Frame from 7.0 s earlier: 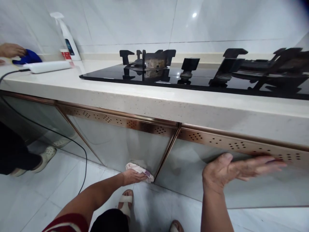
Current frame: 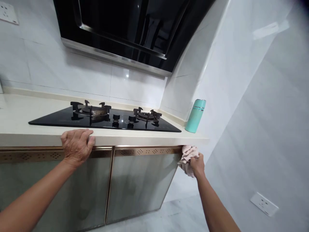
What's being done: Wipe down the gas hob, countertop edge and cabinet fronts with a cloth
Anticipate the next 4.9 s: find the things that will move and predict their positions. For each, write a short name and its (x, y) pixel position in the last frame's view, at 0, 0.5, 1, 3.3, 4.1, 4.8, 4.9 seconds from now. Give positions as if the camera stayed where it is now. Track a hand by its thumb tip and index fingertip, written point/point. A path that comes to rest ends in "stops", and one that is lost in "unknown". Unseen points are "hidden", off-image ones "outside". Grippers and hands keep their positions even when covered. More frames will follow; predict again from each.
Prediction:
pale pink cloth: (188, 159) (172, 155) (128, 171) hidden (132, 189) (124, 145) (137, 146)
left hand: (93, 137)/(92, 132) (97, 138)/(93, 133) (95, 139)/(91, 132) (99, 140)/(96, 135) (95, 139)/(95, 134) (88, 139)/(93, 133) (88, 139)/(93, 133)
right hand: (191, 157)/(193, 152) (164, 159)/(175, 156) (122, 169)/(121, 162) unknown

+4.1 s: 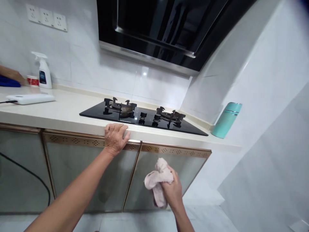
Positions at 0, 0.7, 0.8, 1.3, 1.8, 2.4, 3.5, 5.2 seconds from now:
pale pink cloth: (159, 181) (153, 141) (164, 143) (221, 149) (146, 140) (202, 148) (135, 138) (31, 130)
left hand: (129, 132)/(128, 127) (124, 131)/(127, 126) (124, 131)/(127, 126) (125, 130)/(127, 127) (126, 131)/(128, 127) (126, 131)/(127, 127) (137, 142)/(149, 127) (32, 133)/(44, 112)
right hand: (160, 177)/(164, 166) (151, 144)/(151, 130) (161, 143)/(162, 131) (220, 150)/(219, 139) (144, 136)/(144, 130) (203, 144)/(201, 137) (159, 126)/(155, 118) (186, 139)/(182, 137)

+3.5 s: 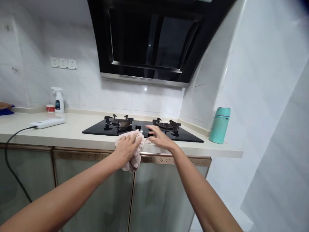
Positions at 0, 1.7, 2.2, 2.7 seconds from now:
pale pink cloth: (130, 150) (46, 148) (101, 147) (154, 147)
left hand: (132, 153)/(142, 138) (47, 150)/(57, 133) unknown
right hand: (150, 137)/(147, 129) (181, 147)/(178, 146) (179, 141)/(178, 143) (180, 139)/(178, 140)

